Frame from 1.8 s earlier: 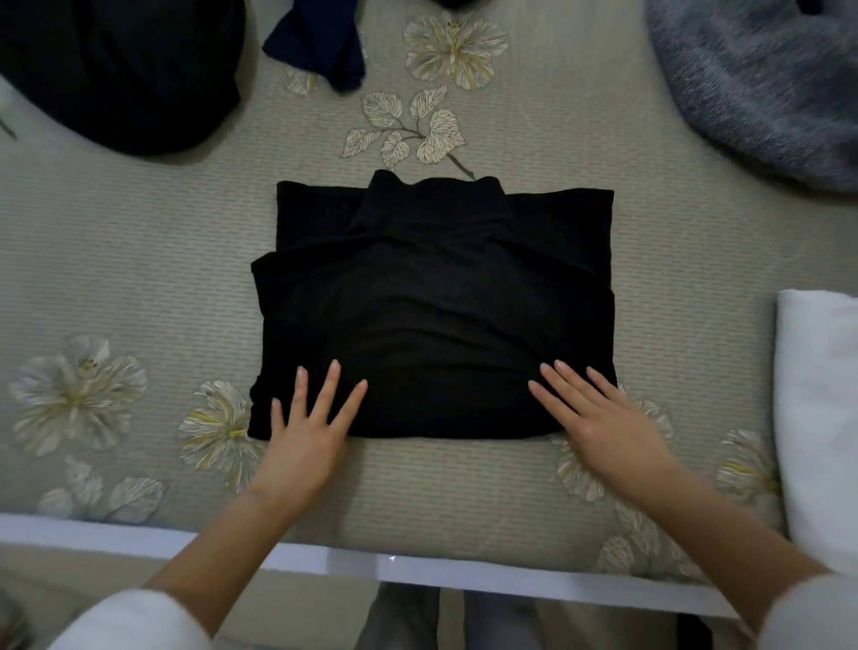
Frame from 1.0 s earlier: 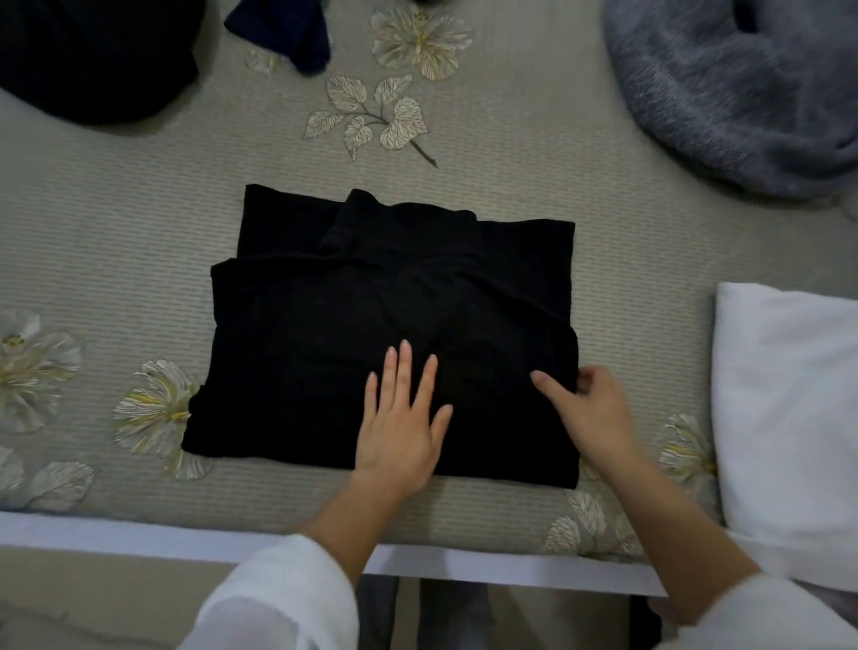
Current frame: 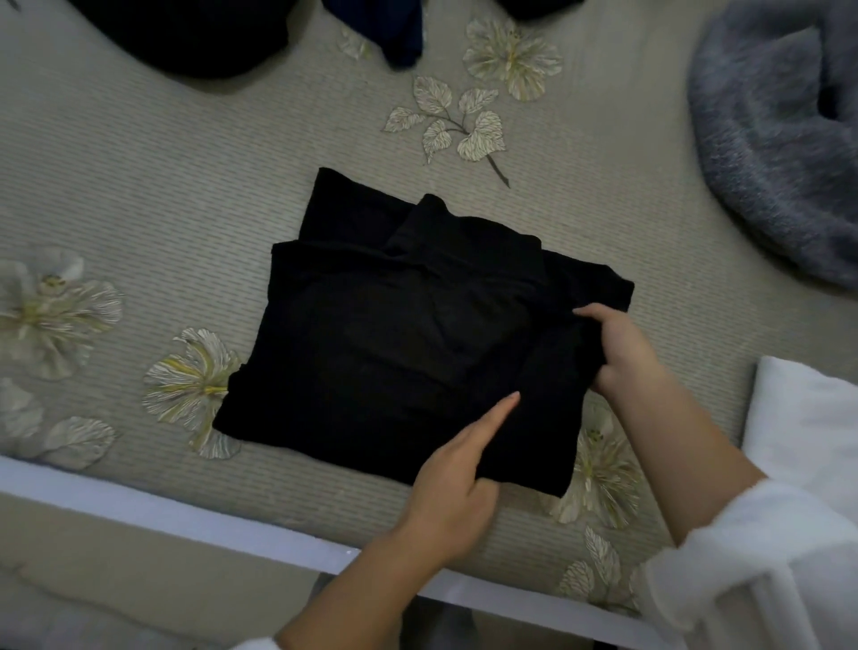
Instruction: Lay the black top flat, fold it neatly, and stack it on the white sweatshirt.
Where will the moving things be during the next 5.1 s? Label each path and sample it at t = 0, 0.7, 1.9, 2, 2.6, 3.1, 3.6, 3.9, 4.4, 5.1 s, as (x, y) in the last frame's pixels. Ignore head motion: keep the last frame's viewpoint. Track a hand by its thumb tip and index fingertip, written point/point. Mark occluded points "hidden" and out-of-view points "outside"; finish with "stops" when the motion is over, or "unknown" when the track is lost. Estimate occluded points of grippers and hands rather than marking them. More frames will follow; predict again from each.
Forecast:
black turtleneck top: (418, 342) (353, 329) (361, 340) (360, 367) (341, 382) (343, 385) (318, 385) (323, 388) (342, 397) outside
left hand: (480, 477)/(520, 389) (290, 410)/(276, 395) (258, 409)/(236, 387) (210, 414)/(191, 397) (287, 399)/(246, 356) (184, 376)/(152, 375) (160, 381)/(128, 357) (234, 406)/(197, 358) (222, 439)/(226, 424) outside
right hand: (567, 311)/(561, 312) (353, 246)/(370, 222) (459, 334)/(463, 340) (459, 397)/(462, 412) (376, 338)/(370, 295) (432, 252)/(435, 260) (367, 264)/(381, 226) (391, 318)/(405, 280) (430, 352)/(432, 348) outside

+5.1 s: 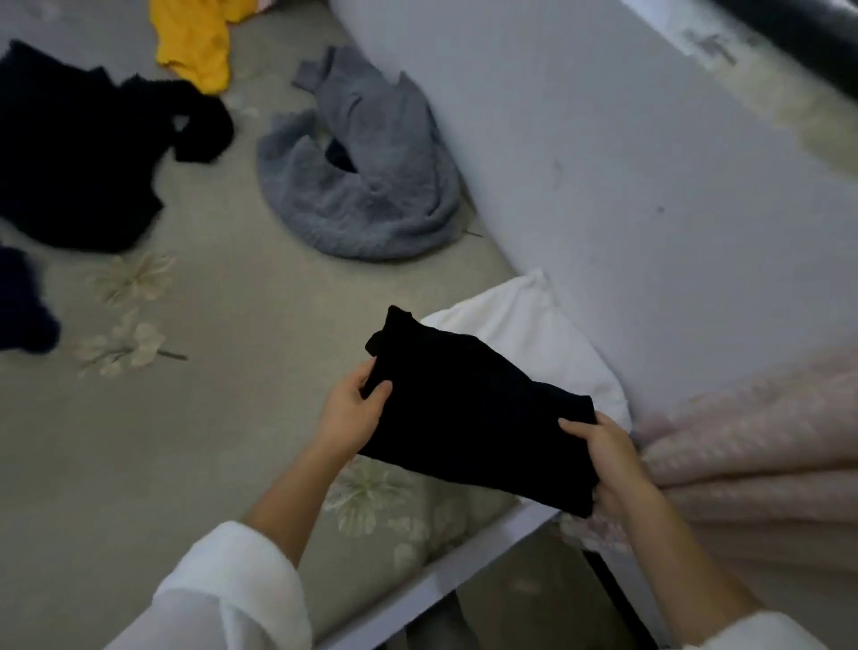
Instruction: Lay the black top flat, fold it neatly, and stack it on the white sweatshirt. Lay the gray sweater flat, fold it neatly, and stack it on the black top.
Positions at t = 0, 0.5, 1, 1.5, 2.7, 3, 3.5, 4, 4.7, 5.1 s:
black turtleneck top: (480, 418) (553, 348) (526, 358) (523, 316) (513, 365) stops
gray hooded zip sweater: (369, 168) (369, 168) (369, 168) (369, 168) (326, 336) (324, 351) (232, 256) (169, 294) (263, 368) (297, 347)
left hand: (389, 380)/(398, 355) (520, 273)/(526, 246) (484, 365)/(486, 335) (361, 332)/(334, 314) (136, 450)/(138, 459) outside unknown
right hand: (553, 425)/(551, 408) (583, 423)/(607, 412) (523, 415)/(547, 392) (437, 293)/(438, 274) (141, 497)/(142, 513) (67, 454)/(82, 482) unknown

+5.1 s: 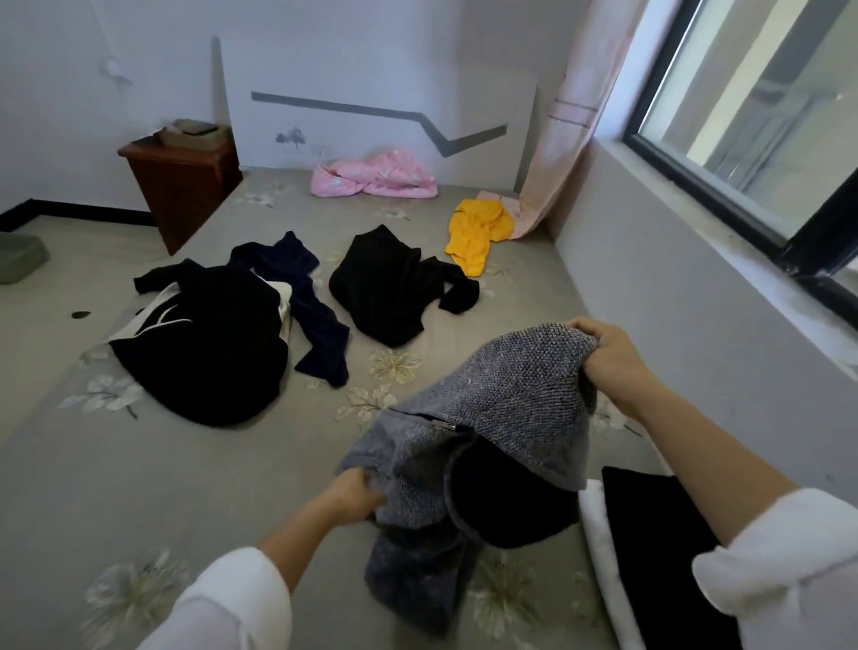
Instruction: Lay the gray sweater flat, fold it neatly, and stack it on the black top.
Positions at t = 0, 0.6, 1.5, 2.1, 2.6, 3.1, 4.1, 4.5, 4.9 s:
gray hooded zip sweater: (469, 456) (509, 426) (469, 356) (447, 262) (426, 420) (419, 431) (416, 438) (420, 454) (422, 475)
left hand: (389, 495)/(376, 500) (443, 463)/(457, 501) (319, 189)/(314, 184) (309, 98)/(299, 92) (339, 450)/(337, 452) (384, 547)/(384, 542) (387, 547)/(383, 534) (402, 566)/(402, 562) (374, 640)/outside
right hand: (561, 351)/(551, 348) (595, 305)/(586, 294) (693, 261)/(687, 250) (648, 228)/(640, 227) (549, 466)/(562, 474) (539, 470)/(546, 480) (493, 575)/(499, 562) (467, 592)/(478, 592) outside

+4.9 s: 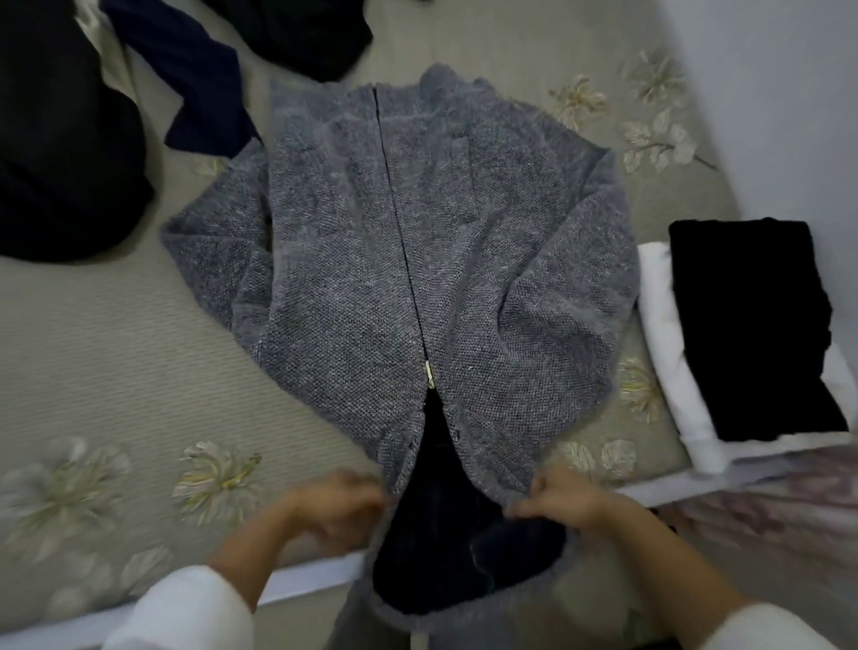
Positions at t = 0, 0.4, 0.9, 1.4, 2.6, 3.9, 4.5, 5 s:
gray hooded zip sweater: (416, 295) (420, 295) (416, 298) (409, 301) (419, 266) (411, 318) (414, 313) (399, 286)
left hand: (389, 499)/(386, 509) (264, 322)/(274, 329) (87, 371)/(97, 375) (438, 521)/(424, 522) (463, 373)/(432, 328) (264, 500)/(245, 525) (309, 230)/(288, 210) (272, 158)/(270, 166)
right hand: (500, 516)/(548, 509) (507, 413)/(507, 402) (525, 400)/(530, 409) (573, 424)/(580, 429) (763, 175)/(772, 158) (581, 457)/(614, 452) (508, 234)/(525, 217) (500, 144)/(500, 149)

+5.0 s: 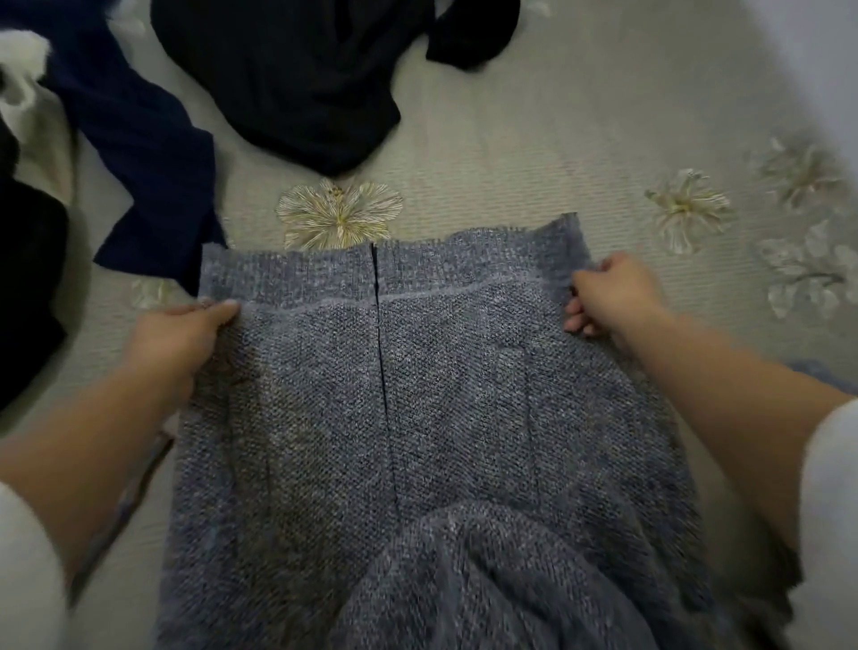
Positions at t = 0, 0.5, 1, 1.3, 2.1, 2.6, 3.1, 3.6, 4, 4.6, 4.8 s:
gray hooded zip sweater: (416, 462) (394, 462) (394, 462) (419, 489) (470, 519) (425, 557) (424, 541) (425, 545) (432, 521) (417, 523) (420, 531)
left hand: (234, 294)/(233, 302) (269, 300)/(231, 261) (558, 598)/(532, 493) outside outside outside outside (494, 556)/(486, 532) (480, 342)/(451, 353) (380, 405)/(314, 372) (474, 564)/(380, 497)
right hand: (580, 272)/(578, 279) (527, 314)/(566, 253) (754, 492)/(755, 434) outside outside (794, 609)/(733, 526) outside outside/(779, 613) outside/(660, 579) (683, 633)/(676, 553) (688, 595)/(661, 530)

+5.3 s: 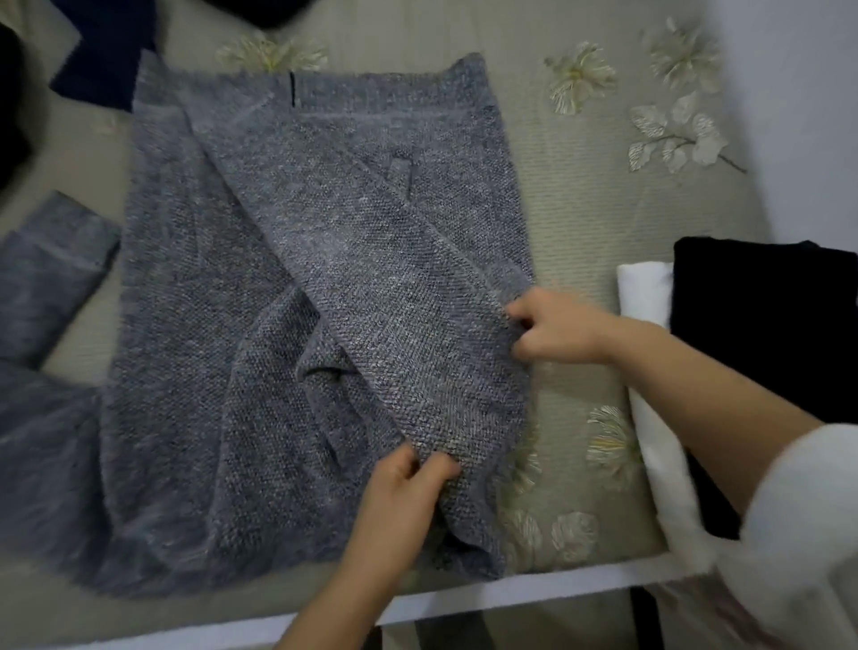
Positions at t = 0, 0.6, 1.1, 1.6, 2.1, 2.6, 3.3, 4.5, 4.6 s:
gray hooded zip sweater: (315, 322) (330, 327) (319, 349) (268, 314) (225, 314) (281, 306) (266, 305) (317, 319) (317, 319)
left hand: (453, 456)/(444, 476) (526, 545)/(532, 539) (313, 433)/(322, 425) outside outside (229, 383)/(231, 333) (199, 429)/(186, 333) (290, 500)/(298, 423) (305, 549)/(319, 460)
right hand: (516, 352)/(531, 343) (527, 338)/(549, 307) (364, 366)/(362, 330) (131, 481)/(105, 382) (152, 429)/(167, 332) (295, 275)/(283, 272) (232, 67)/(212, 55) (432, 492)/(443, 413) (443, 567)/(440, 472)

